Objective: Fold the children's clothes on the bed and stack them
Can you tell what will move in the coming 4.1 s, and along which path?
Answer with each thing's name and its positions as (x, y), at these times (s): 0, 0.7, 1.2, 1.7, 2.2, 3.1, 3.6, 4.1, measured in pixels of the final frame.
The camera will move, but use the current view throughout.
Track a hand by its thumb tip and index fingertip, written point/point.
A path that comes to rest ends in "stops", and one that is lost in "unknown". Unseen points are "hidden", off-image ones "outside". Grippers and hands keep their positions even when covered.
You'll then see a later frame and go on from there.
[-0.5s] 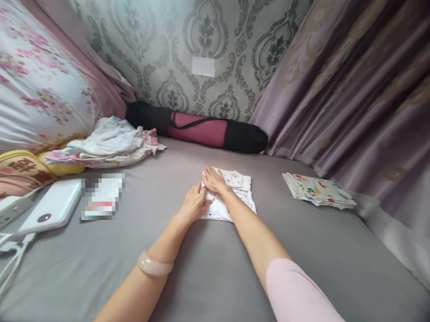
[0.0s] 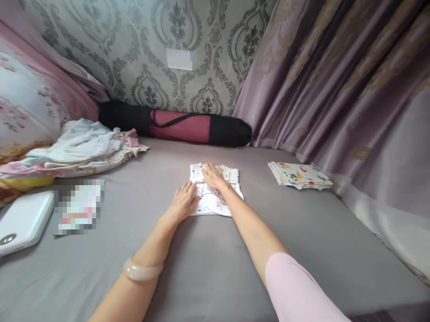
white patterned baby garment: (216, 189) (216, 189) (216, 189) (216, 189) (217, 190) (220, 190) (226, 211) (219, 199)
left hand: (197, 196)/(196, 184) (196, 196)/(195, 186) (190, 200)/(184, 193) (188, 206)/(194, 193) (185, 215)/(194, 202) (195, 209)/(196, 209) (193, 228)/(196, 229) (200, 188)/(198, 186)
right hand: (203, 170)/(206, 163) (225, 177)/(229, 171) (214, 206)/(211, 192) (239, 193)/(236, 190) (244, 219)/(234, 206) (249, 210)/(240, 210) (264, 232)/(256, 232) (245, 192)/(242, 192)

